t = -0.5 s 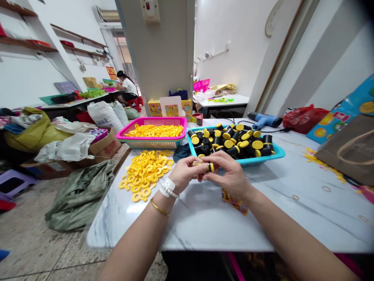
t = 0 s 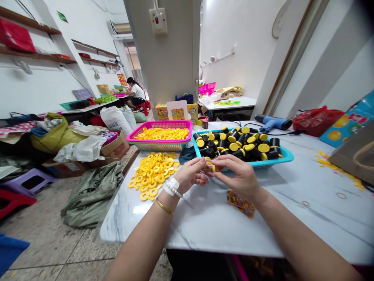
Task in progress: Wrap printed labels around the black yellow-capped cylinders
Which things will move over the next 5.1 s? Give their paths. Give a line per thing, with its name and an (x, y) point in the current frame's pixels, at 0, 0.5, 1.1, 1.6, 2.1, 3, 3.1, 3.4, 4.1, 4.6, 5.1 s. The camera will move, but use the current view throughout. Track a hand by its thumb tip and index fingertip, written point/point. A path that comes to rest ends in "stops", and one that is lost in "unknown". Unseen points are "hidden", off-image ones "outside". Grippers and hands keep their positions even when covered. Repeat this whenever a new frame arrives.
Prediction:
black cylinder with yellow cap: (210, 168) (211, 165) (215, 175) (214, 176) (264, 234) hidden hidden hidden hidden hidden hidden
yellow printed label: (208, 166) (206, 163) (214, 174) (213, 174) (260, 231) hidden hidden hidden hidden hidden hidden
yellow printed label: hidden hidden hidden hidden hidden (228, 185) (228, 178) (220, 174) (218, 168) stops
left hand: (210, 161)/(212, 166) (213, 163)/(211, 167) (213, 165)/(214, 172) (211, 163)/(215, 177) (231, 178)/(222, 190) (230, 185)/(228, 187) (226, 181)/(224, 184) (212, 167)/(213, 174) (213, 168)/(213, 167) (212, 167)/(213, 170) (216, 169)/(212, 171)
right hand: (214, 172)/(210, 165) (214, 169)/(212, 162) (218, 176)/(217, 172) (217, 177)/(218, 173) (268, 233)/(267, 234) (233, 188)/(230, 179) (228, 182)/(227, 171) (218, 166)/(224, 176) (222, 161)/(221, 172) (224, 164)/(222, 172) (223, 165)/(221, 173)

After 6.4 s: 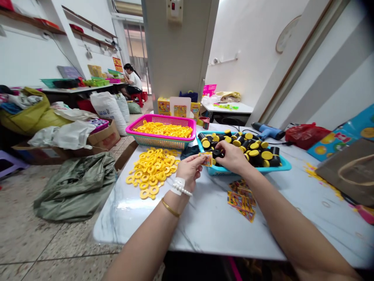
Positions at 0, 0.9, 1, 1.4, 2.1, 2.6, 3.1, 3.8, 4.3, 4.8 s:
yellow printed label: (206, 159) (209, 161) (211, 163) (207, 159) (211, 163) (209, 161) (214, 157) (217, 166) (272, 258) hidden
black cylinder with yellow cap: (218, 153) (220, 162) (222, 164) (217, 162) (214, 165) (212, 162) (216, 158) (218, 166) (276, 263) hidden
left hand: (209, 156)/(205, 156) (207, 157)/(205, 160) (208, 157)/(206, 161) (216, 160)/(210, 158) (220, 163)/(218, 161) (217, 159)/(213, 161) unknown
right hand: (218, 157)/(216, 149) (218, 165)/(210, 155) (219, 165)/(211, 157) (216, 168)/(215, 158) (219, 170)/(218, 165) (216, 168)/(216, 161) (222, 161)/(221, 156) (224, 167)/(217, 158) (283, 266)/(277, 263) (241, 198)/(238, 198)

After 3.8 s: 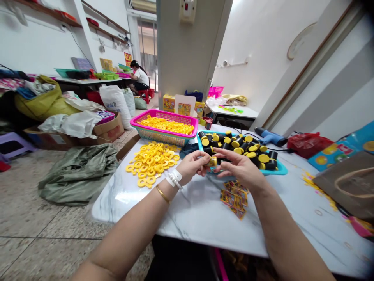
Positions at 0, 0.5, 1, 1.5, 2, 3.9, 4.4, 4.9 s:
yellow printed label: (212, 162) (254, 250) hidden hidden hidden hidden hidden hidden
black cylinder with yellow cap: (213, 162) (257, 255) hidden hidden hidden hidden hidden hidden
yellow printed label: hidden hidden (227, 190) (222, 175) (212, 161) hidden (210, 167) (209, 161)
left hand: (214, 157)/(211, 160) (257, 228)/(244, 223) (224, 183)/(221, 190) (231, 179)/(229, 181) (214, 163)/(210, 171) unknown
right hand: (218, 163)/(213, 154) (263, 257)/(258, 255) (233, 196)/(230, 195) (232, 181)/(232, 178) (214, 154)/(213, 162) unknown

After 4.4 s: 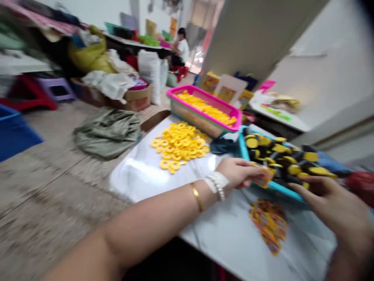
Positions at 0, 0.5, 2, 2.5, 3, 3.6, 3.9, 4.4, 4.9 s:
yellow printed label: (264, 176) (268, 168) (280, 165) (275, 175) (284, 174) (278, 174) (281, 173) (281, 176) (301, 194)
black cylinder with yellow cap: hidden (293, 177) (292, 174) (279, 178) (287, 177) (281, 176) (285, 175) (285, 178) (305, 197)
left hand: (277, 168)/(273, 173) (266, 165)/(266, 166) (292, 164)/(266, 154) (300, 186)/(281, 179) (308, 188)/(296, 176) (302, 178)/(275, 178) (304, 185)/(286, 175) (304, 178)/(280, 174) (316, 189)/(288, 190)
right hand: (297, 181)/(307, 182) (292, 183)/(297, 174) (292, 184)/(303, 172) (284, 189)/(287, 180) (287, 186)/(291, 179) (281, 187)/(282, 171) (292, 184)/(285, 176) (291, 186)/(288, 177) (310, 204)/(300, 186)

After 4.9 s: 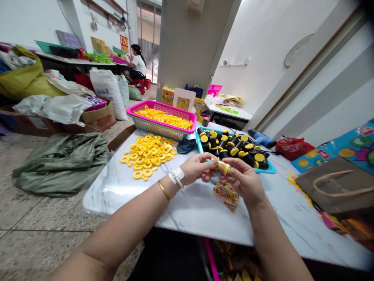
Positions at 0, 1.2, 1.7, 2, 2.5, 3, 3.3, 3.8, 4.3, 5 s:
black cylinder with yellow cap: (224, 168) (263, 275) hidden hidden hidden hidden hidden hidden hidden hidden
yellow printed label: hidden hidden (219, 187) (219, 185) (224, 175) (216, 151) (214, 153) stops
left hand: (221, 162)/(219, 167) (226, 174)/(220, 179) (218, 174)/(215, 181) (218, 177)/(212, 182) (225, 177)/(220, 178) (206, 147)/(205, 154) (210, 152)/(210, 156) (216, 154)/(211, 157) stops
right hand: (226, 171)/(223, 163) (262, 264)/(257, 263) (227, 190)/(223, 190) (224, 188)/(221, 186) (228, 175)/(228, 167) (221, 147)/(220, 159) (221, 151)/(217, 161) (218, 156)/(213, 161) (215, 157)/(212, 163) (215, 158)/(212, 165)

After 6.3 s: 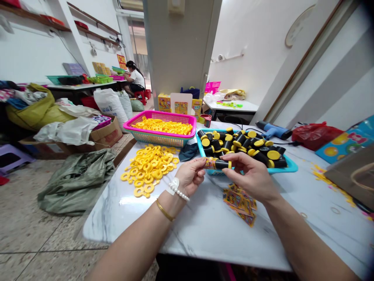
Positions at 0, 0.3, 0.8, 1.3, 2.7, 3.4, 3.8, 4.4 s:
yellow printed label: (210, 163) (215, 163) (210, 164) (215, 166) (223, 176) (244, 222) (243, 222) (245, 227)
black cylinder with yellow cap: (222, 165) (224, 166) (214, 166) (218, 166) (225, 177) (245, 225) (243, 225) (245, 230)
left hand: (208, 159)/(207, 161) (212, 157)/(209, 161) (223, 168)/(218, 166) (225, 172)/(220, 163) (221, 163)/(219, 176) (255, 206)/(247, 225) (257, 210)/(247, 223) (257, 222)/(247, 223)
right hand: (224, 168)/(223, 160) (222, 172)/(223, 163) (216, 175)/(217, 166) (222, 173)/(223, 162) (227, 178)/(226, 172) (253, 231)/(253, 232) (246, 232)/(248, 227) (247, 233)/(251, 232)

